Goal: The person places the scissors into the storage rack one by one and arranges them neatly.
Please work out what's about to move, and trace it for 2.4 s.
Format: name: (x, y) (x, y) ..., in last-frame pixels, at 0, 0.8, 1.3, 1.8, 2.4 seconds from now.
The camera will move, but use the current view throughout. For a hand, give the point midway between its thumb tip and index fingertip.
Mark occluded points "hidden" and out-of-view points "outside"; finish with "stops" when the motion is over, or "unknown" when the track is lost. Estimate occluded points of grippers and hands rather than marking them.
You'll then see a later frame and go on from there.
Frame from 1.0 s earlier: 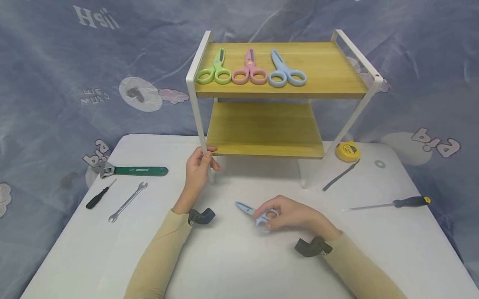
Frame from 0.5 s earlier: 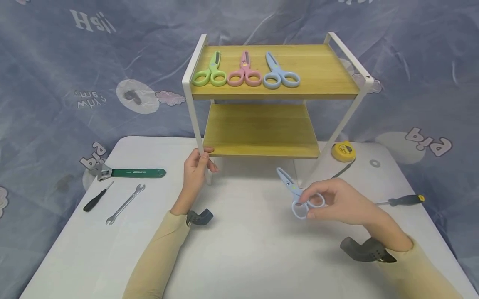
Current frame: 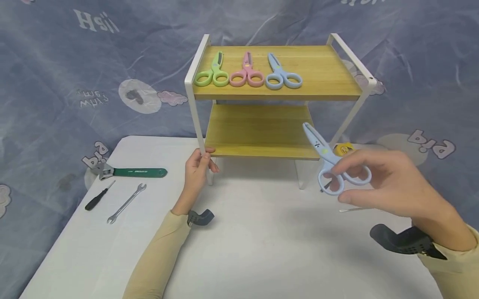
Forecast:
light blue scissors: (332, 159) (343, 59) (317, 71) stops
right hand: (343, 186) (337, 83) (325, 78) stops

